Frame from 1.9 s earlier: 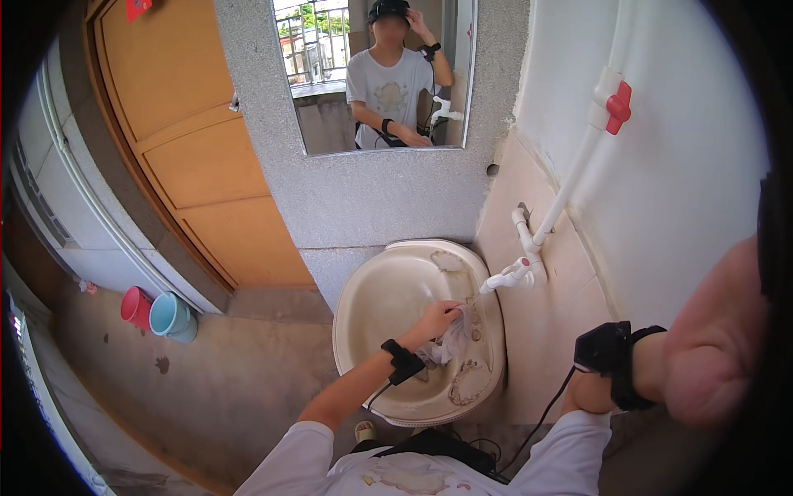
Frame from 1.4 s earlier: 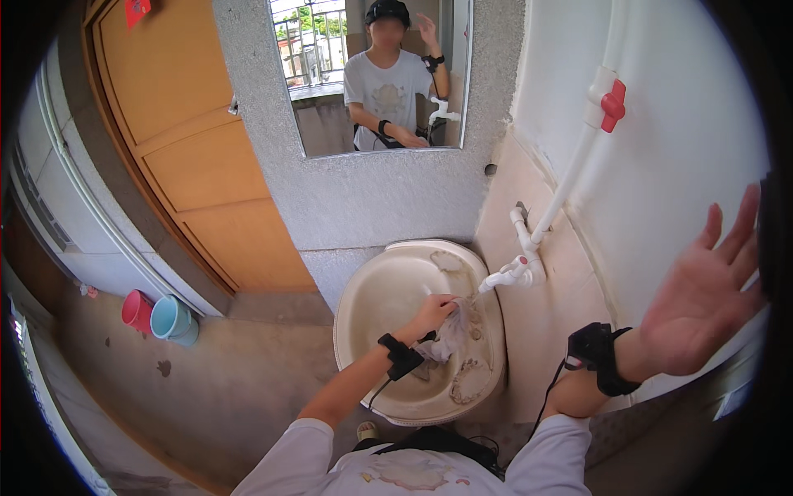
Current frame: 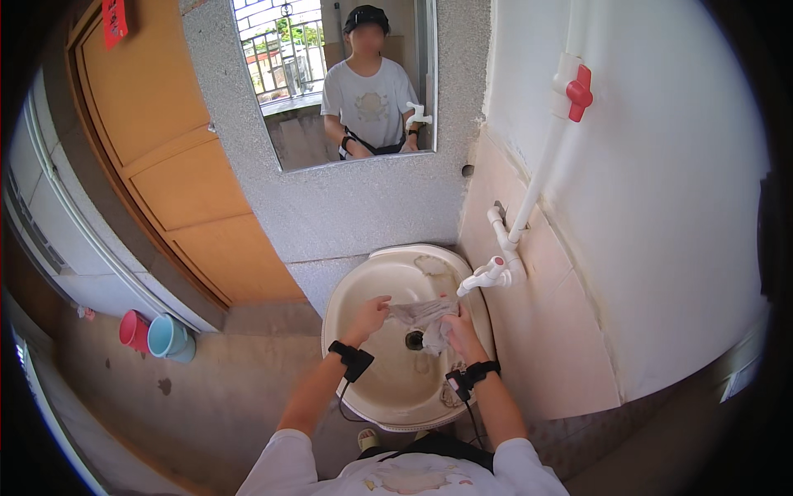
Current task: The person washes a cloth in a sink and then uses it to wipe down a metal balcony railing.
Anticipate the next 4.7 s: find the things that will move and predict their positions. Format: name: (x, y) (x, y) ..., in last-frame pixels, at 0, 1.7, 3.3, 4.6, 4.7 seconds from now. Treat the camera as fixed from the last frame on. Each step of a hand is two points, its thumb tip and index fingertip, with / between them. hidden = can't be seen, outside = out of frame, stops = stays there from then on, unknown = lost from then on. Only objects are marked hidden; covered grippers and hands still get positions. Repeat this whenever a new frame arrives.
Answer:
light grey cloth: (425, 319) (413, 356) (412, 362) stops
left hand: (388, 308)/(390, 300) (411, 367)/(408, 347) (409, 381)/(405, 376) (413, 376)/(409, 359) (413, 375)/(410, 358)
right hand: (442, 317)/(442, 299) (429, 342)/(427, 328) (410, 344)/(408, 344) stops

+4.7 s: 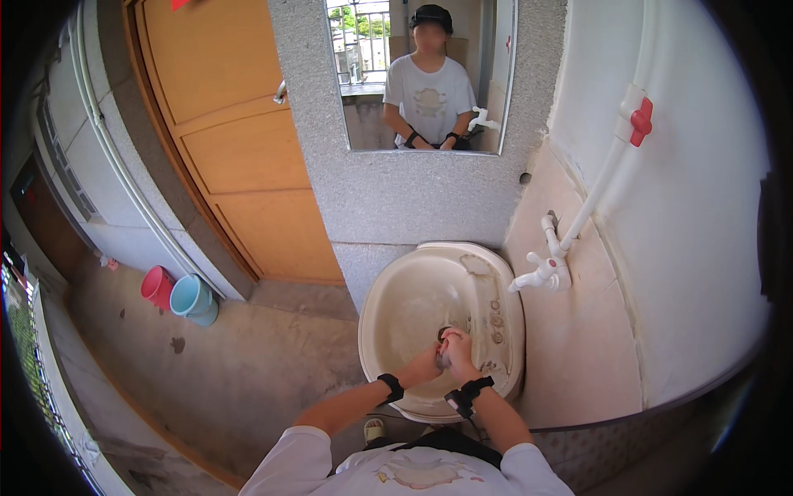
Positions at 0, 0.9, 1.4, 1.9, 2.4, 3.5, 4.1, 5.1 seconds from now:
light grey cloth: (442, 358) (447, 353) (294, 359) (174, 416) (146, 425) (136, 458) hidden hidden
left hand: (442, 369)/(442, 351) (434, 359)/(433, 349) (305, 375)/(290, 367) (174, 455)/(183, 451) (176, 470)/(176, 479) (130, 477)/(132, 472) unknown
right hand: (445, 337)/(439, 337) (451, 332)/(451, 332) (294, 361)/(295, 362) (172, 384)/(180, 390) (121, 408)/(129, 409) (126, 454)/(136, 463) unknown

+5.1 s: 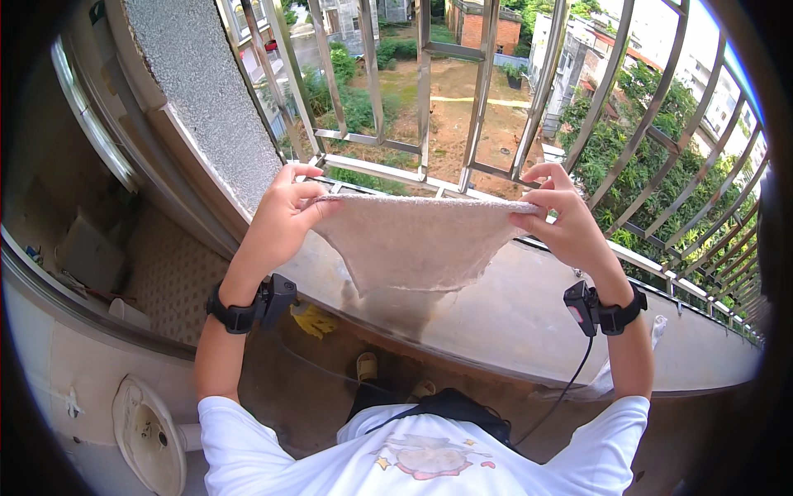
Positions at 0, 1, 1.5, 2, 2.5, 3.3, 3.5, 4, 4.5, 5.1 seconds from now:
light grey cloth: (419, 238) (352, 163) (359, 186) (360, 190) (359, 185) (369, 192) (371, 191) (374, 192) (372, 195) (378, 198)
left hand: (332, 208)/(329, 207) (289, 209)/(299, 198) (293, 218)/(302, 210) (284, 219)/(291, 211) (277, 223)/(285, 214) (274, 227)/(282, 217) (267, 231)/(274, 222) (271, 225)/(279, 219) (271, 229)/(277, 218) (257, 231)/(263, 225)
right hand: (517, 222)/(517, 210) (333, 142)/(331, 131) (312, 186)/(305, 189) (318, 186)/(311, 182) (318, 188)/(314, 191) (325, 169)/(321, 167) (326, 174)/(320, 172) (330, 172)/(325, 171) (322, 180)/(322, 181) (329, 182)/(319, 180)

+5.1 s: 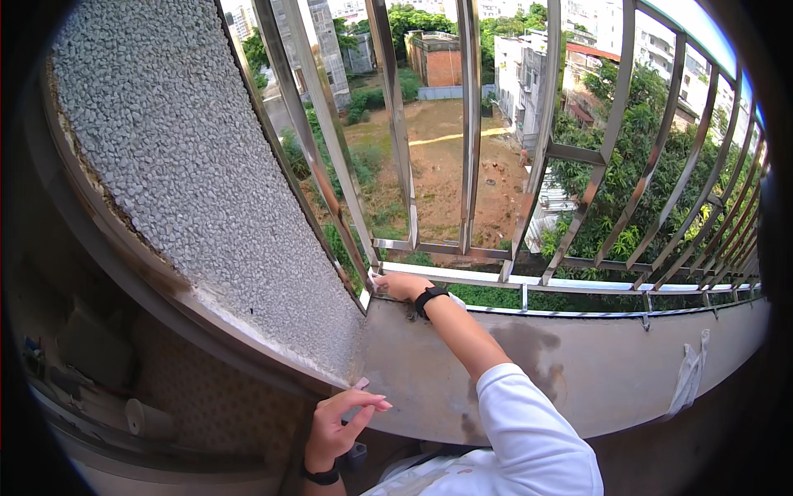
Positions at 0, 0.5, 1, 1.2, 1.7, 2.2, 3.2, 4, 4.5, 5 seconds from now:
light grey cloth: (446, 298) (429, 299) (433, 295) (433, 289) (435, 295) (433, 300) (409, 299) (405, 278) (426, 283) (499, 297)
left hand: (372, 407)/(378, 399) (378, 405)/(387, 396) (384, 421)/(392, 415) (379, 422)/(386, 415) (382, 413)/(390, 407) (381, 414)/(389, 407) unknown
right hand: (386, 289)/(372, 287) (370, 302)/(368, 299) (379, 299)/(377, 298) (390, 294)/(385, 295) (383, 304)/(375, 301) (369, 295)/(368, 293) (397, 289)/(390, 290) (398, 278)/(398, 266) (401, 279)/(399, 264) (488, 291)/(491, 277)

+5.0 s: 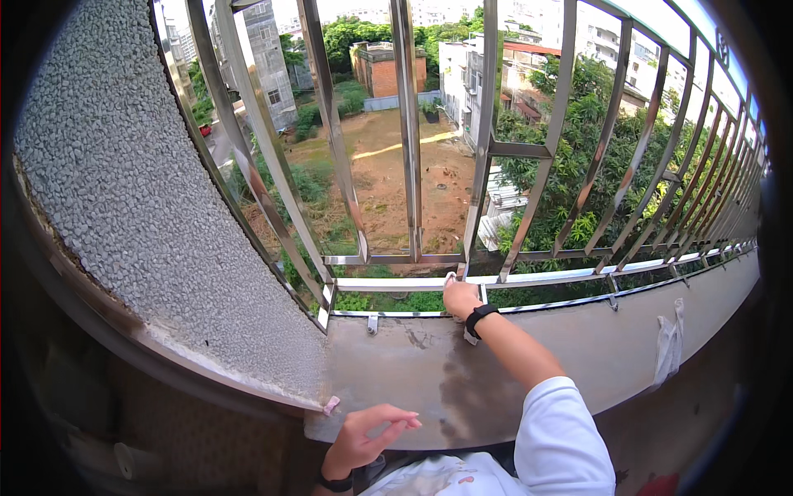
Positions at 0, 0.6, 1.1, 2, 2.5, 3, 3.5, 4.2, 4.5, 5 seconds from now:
light grey cloth: (461, 301) (408, 313) (386, 293) (448, 295) (452, 292) (419, 286) (344, 289) (431, 285) (439, 284) (348, 286)
right hand: (449, 296)/(451, 282) (348, 296)/(351, 286) (389, 298)/(387, 285) (433, 300)/(436, 295) (452, 301)/(451, 297) (416, 296)/(416, 288) (345, 298)/(342, 286) (432, 300)/(431, 282) (432, 299)/(436, 280) (347, 299)/(349, 282)

